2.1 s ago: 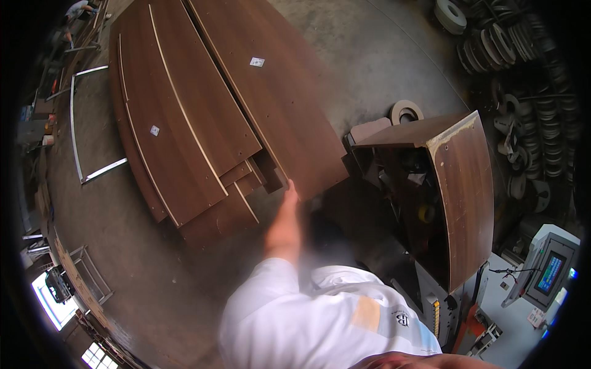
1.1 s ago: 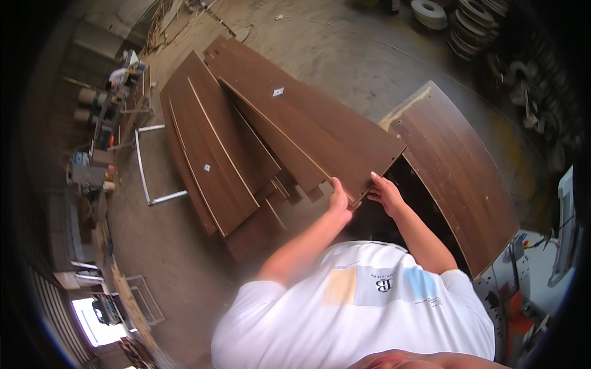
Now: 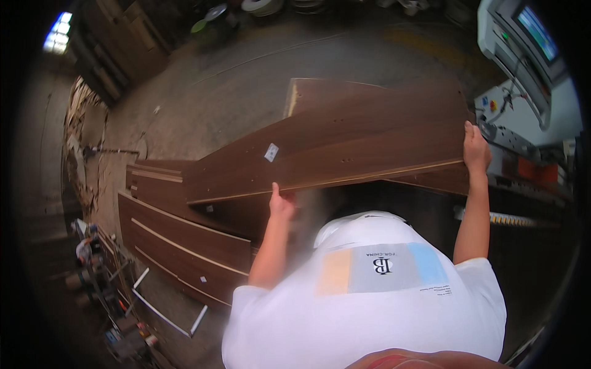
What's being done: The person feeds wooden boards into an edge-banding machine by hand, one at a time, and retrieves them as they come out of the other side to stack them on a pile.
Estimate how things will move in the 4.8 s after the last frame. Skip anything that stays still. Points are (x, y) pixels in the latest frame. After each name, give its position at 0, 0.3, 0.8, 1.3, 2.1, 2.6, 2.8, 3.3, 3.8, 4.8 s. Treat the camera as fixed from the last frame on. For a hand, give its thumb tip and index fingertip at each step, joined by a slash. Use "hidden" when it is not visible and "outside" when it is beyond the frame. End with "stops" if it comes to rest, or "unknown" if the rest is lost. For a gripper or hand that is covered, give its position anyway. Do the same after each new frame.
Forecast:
long brown grooved board with white label: (300, 152) (318, 150) (379, 155) (457, 165) (451, 156) (458, 154) (464, 157) (480, 166) (490, 171) (499, 176)
left hand: (273, 182)/(283, 182) (268, 184)/(277, 186) (282, 181)/(291, 184) (380, 181)/(382, 189) (353, 179)/(357, 190) (367, 178)/(369, 186) (380, 181)/(381, 190) (425, 192)/(423, 201) (378, 214)/(372, 212) (316, 230)/(313, 232)
right hand: (469, 124)/(470, 131) (461, 155)/(460, 165) (467, 193)/(470, 190) (496, 205)/(501, 206) (484, 189)/(474, 195) (488, 191)/(481, 195) (495, 193)/(486, 197) (512, 195)/(504, 197) (508, 200)/(509, 203) (377, 158)/(385, 144)

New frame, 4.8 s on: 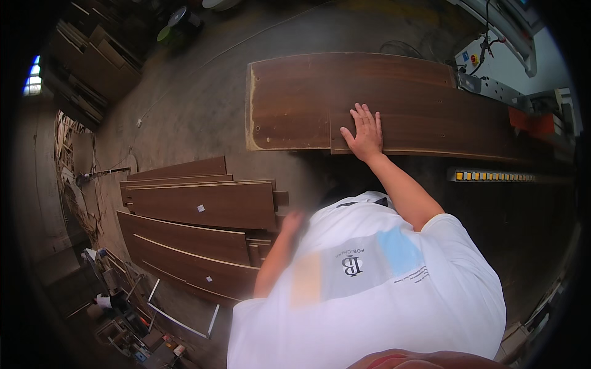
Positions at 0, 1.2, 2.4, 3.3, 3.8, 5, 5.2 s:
long brown grooved board with white label: (485, 127) (545, 155) (519, 169) hidden hidden hidden hidden
long plain brown board with white label: (203, 205) (203, 205) (203, 205) (203, 205) (202, 208) (203, 200) (213, 186)
left hand: (303, 213)/(301, 215) (329, 202)/(325, 199) (337, 228)/(337, 227) (286, 222)/(292, 218) (281, 220)/(288, 216) (305, 187)/(307, 178) (327, 173)/(334, 164)
right hand: (348, 127)/(354, 111) (438, 125)/(441, 114) (392, 137)/(390, 121) (350, 148)/(351, 116) (354, 152)/(355, 119) (294, 165)/(299, 169) (315, 143)/(316, 146)

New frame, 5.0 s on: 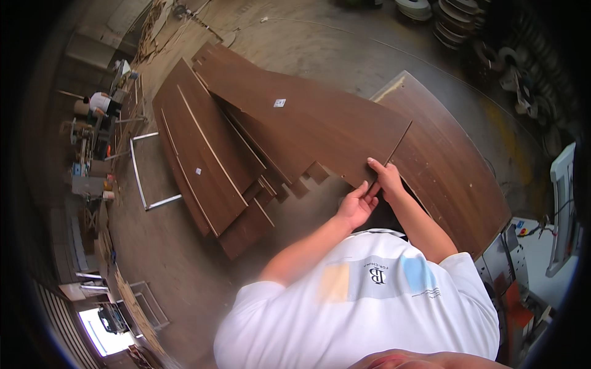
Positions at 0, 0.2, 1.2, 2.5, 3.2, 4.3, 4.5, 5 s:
long plain brown board with white label: (288, 111) (311, 111) (386, 112) (485, 248) (487, 242) (503, 275) (503, 282) (500, 289)
left hand: (364, 183)/(370, 179) (389, 190)/(397, 190) (318, 129)/(324, 133) (397, 205)/(394, 203) (371, 157)/(373, 167) (400, 187)/(401, 194) (408, 199)/(410, 207) (424, 246)/(419, 246)
right hand: (374, 161)/(370, 167) (402, 164)/(397, 167) (496, 207)/(490, 221) (462, 305)/(467, 310) (457, 289)/(455, 286) (467, 321)/(468, 307) (471, 327)/(471, 313) (478, 330)/(476, 325)

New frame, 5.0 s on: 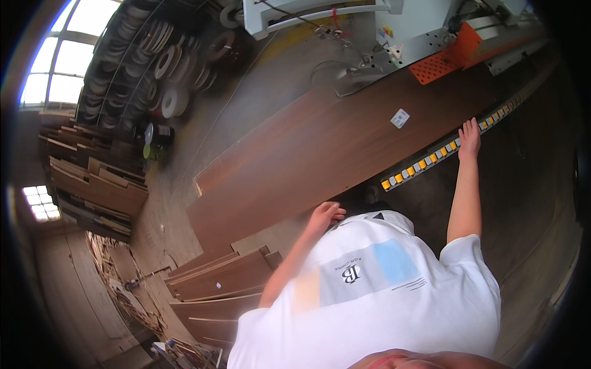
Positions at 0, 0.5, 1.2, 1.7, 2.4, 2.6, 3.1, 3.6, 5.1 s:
long plain brown board with white label: (393, 118) (425, 97) (414, 110) (410, 119) (476, 95) (485, 93) (501, 90) (518, 92) (518, 92)
left hand: (335, 205)/(338, 205) (308, 237)/(308, 236) (297, 251)/(299, 250) (281, 255)/(284, 256) (294, 239)/(296, 240) (297, 247)/(299, 248) (304, 253)/(303, 252) (304, 245)/(303, 243) (314, 249)/(313, 248)
right hand: (475, 120)/(471, 118) (421, 135)/(423, 127) (305, 188)/(304, 162) (279, 201)/(280, 179) (322, 177)/(321, 155) unknown

